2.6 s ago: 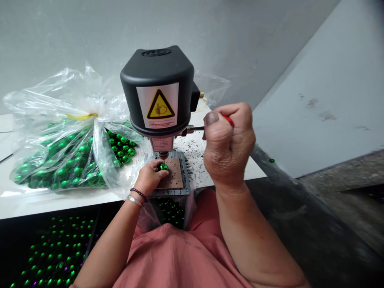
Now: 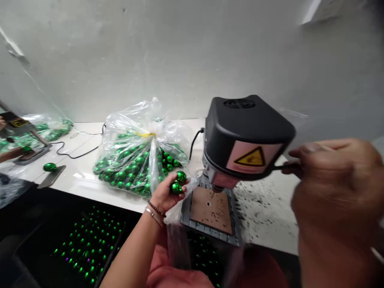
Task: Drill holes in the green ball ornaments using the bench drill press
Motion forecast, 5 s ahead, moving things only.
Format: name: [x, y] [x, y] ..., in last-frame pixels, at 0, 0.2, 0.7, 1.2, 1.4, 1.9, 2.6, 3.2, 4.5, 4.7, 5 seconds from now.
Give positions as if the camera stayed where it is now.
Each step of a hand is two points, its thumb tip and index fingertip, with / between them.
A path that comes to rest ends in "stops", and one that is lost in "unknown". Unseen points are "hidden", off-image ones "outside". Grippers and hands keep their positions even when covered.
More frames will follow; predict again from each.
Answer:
drill press lever with red knob: [284, 167] [288, 170] [300, 177] [306, 182] [305, 183] [306, 184] [296, 196] [281, 201] [298, 183] [299, 183] [302, 186]
green ball ornament: [181, 177] [186, 185] [198, 197] [206, 198] [207, 198] [210, 201] [212, 202] [210, 202] hidden hidden hidden
green ball ornament: [176, 188] [180, 198] [191, 207] hidden hidden hidden hidden hidden [196, 217] [198, 211] [203, 203]
left hand: [179, 174]/[183, 176] [183, 182]/[188, 186] [199, 196]/[197, 194] [210, 203]/[208, 195] [210, 204]/[210, 195] [212, 205]/[213, 199] [214, 208]/[211, 200] [214, 209]/[210, 200] [199, 211]/[199, 210] [202, 215]/[201, 208] [210, 209]/[204, 197]
right hand: [306, 147]/[295, 152] [312, 150]/[295, 159] [325, 157]/[306, 167] [330, 168]/[306, 172] [333, 171]/[306, 172] [334, 172]/[307, 173] [299, 199]/[305, 209] [282, 215]/[286, 216] [325, 158]/[316, 173] [320, 156]/[318, 174] [322, 163]/[322, 180]

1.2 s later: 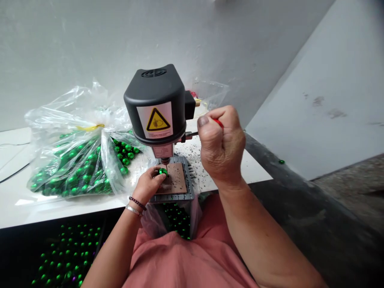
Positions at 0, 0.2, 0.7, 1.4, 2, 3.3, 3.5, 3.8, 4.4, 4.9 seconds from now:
drill press lever with red knob: [199, 133] [199, 134] [200, 134] [199, 146] [197, 153] [196, 135] [197, 135] [198, 136] stops
green ball ornament: hidden hidden hidden hidden hidden [153, 191] [154, 186] [162, 177] [163, 176] [166, 174]
left hand: [166, 175]/[165, 169] [166, 176]/[167, 169] [168, 176]/[170, 171] [171, 178]/[169, 173] [171, 179]/[169, 173] [154, 185]/[156, 184] [157, 187]/[157, 182] [166, 180]/[163, 172] [166, 179]/[166, 171] [168, 178]/[167, 166]
right hand: [205, 116]/[201, 125] [206, 118]/[202, 125] [207, 119]/[202, 126] [200, 147]/[204, 153] [198, 163]/[199, 163] [200, 109]/[204, 124] [200, 109]/[205, 124] [201, 114]/[207, 127] [201, 119]/[208, 130] [201, 120]/[207, 130]

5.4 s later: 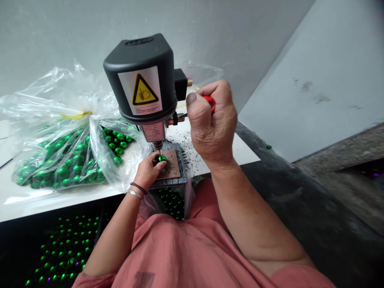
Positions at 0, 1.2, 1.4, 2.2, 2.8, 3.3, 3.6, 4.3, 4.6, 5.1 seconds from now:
drill press lever with red knob: [188, 114] [187, 134] [187, 134] [184, 113] [191, 102] [188, 110] [186, 115] [186, 120] [186, 121] [188, 124]
green ball ornament: [162, 160] [162, 161] [162, 161] [160, 195] hidden hidden hidden hidden hidden hidden
green ball ornament: hidden hidden hidden hidden hidden hidden [132, 150] [125, 159] [131, 160] [170, 208]
green ball ornament: hidden hidden hidden hidden hidden hidden hidden [120, 173] [127, 174] [192, 247]
left hand: [164, 162]/[163, 155] [165, 164]/[162, 157] [164, 164]/[162, 156] [159, 188]/[159, 177] [126, 150]/[122, 144] [133, 148]/[130, 143] [133, 151]/[130, 145] [117, 147]/[120, 146] [125, 152]/[130, 154] [166, 195]/[170, 194]
right hand: [191, 94]/[196, 105] [190, 143]/[192, 142] [189, 147]/[190, 146] [190, 94]/[192, 107] [190, 98]/[189, 110] unknown

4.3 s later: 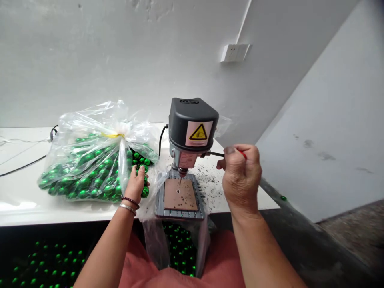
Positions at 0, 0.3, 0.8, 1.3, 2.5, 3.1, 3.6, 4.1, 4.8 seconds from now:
drill press lever with red knob: [224, 155] [224, 156] [227, 159] [232, 163] [227, 156] [227, 156] [220, 162] [220, 166] [223, 150]
green ball ornament: [146, 179] [155, 182] [190, 246] [180, 264] [177, 189] [180, 188] [180, 189] [180, 189] [178, 191]
green ball ornament: [145, 192] [154, 194] outside hidden hidden hidden hidden hidden hidden
left hand: [143, 167]/[143, 166] [151, 172]/[155, 176] [185, 228]/[190, 228] [185, 253]/[184, 251] [180, 192]/[178, 183] [184, 194]/[183, 183] [184, 194]/[185, 186] [184, 194]/[184, 186] [182, 197]/[182, 187]
right hand: [230, 148]/[227, 153] [231, 149]/[228, 153] [233, 150]/[232, 155] [235, 149]/[237, 159] [233, 146]/[226, 149] [232, 146]/[228, 151] [222, 163]/[228, 171] [221, 170]/[224, 173] [230, 135]/[230, 148]

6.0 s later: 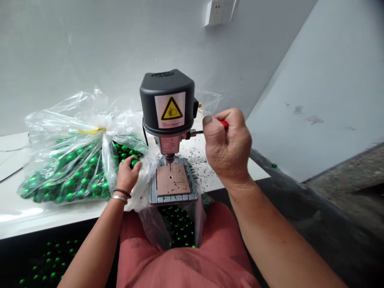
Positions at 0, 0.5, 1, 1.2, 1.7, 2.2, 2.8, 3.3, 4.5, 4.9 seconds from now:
drill press lever with red knob: [204, 132] [204, 131] [205, 130] [206, 130] [205, 131] [204, 140] [201, 149] [204, 130] [204, 136] [204, 137]
green ball ornament: [134, 163] [157, 170] [164, 171] [168, 172] [170, 172] [170, 173] [170, 173] [169, 183] [165, 219] [169, 224]
green ball ornament: hidden [151, 181] hidden hidden hidden hidden hidden hidden [155, 244] [156, 245]
left hand: [140, 161]/[138, 157] [156, 165]/[160, 162] [169, 174]/[166, 167] [171, 177]/[168, 167] [173, 177]/[171, 167] [173, 177]/[171, 171] [173, 178]/[171, 172] [171, 189]/[168, 176] [166, 229]/[170, 205] [171, 235]/[171, 208]
right hand: [208, 114]/[212, 125] [208, 116]/[211, 125] [208, 117]/[211, 126] [209, 118]/[211, 126] [209, 121]/[211, 129] [207, 141]/[210, 147] [202, 158]/[204, 159] [208, 110]/[214, 123] [208, 119]/[216, 131] [209, 122]/[216, 133]

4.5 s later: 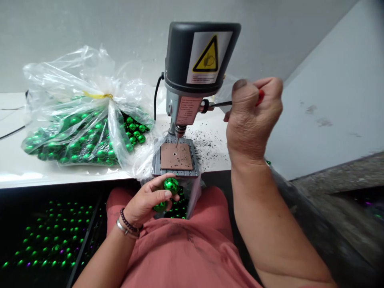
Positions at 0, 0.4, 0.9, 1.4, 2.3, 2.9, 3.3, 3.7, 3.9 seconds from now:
drill press lever with red knob: [231, 103] [230, 105] [229, 106] [229, 107] [232, 94] [226, 84] [228, 82] [232, 76] [237, 86]
green ball ornament: [160, 205] [160, 206] [160, 208] [160, 199] [169, 166] [173, 146] [175, 148] [176, 151] [177, 151]
left hand: [172, 193]/[175, 176] [175, 200]/[175, 179] [171, 194]/[172, 178] [167, 178]/[169, 178] [172, 165]/[170, 161] [179, 147]/[176, 145] [179, 151]/[175, 145] [179, 154]/[176, 146] [180, 154]/[177, 147]
right hand: [243, 80]/[246, 99] [244, 84]/[245, 101] [242, 88]/[245, 102] [243, 89]/[246, 103] [248, 61]/[247, 83] [240, 28]/[247, 55] [241, 17]/[246, 53] [247, 22]/[247, 56] [252, 50]/[251, 75]

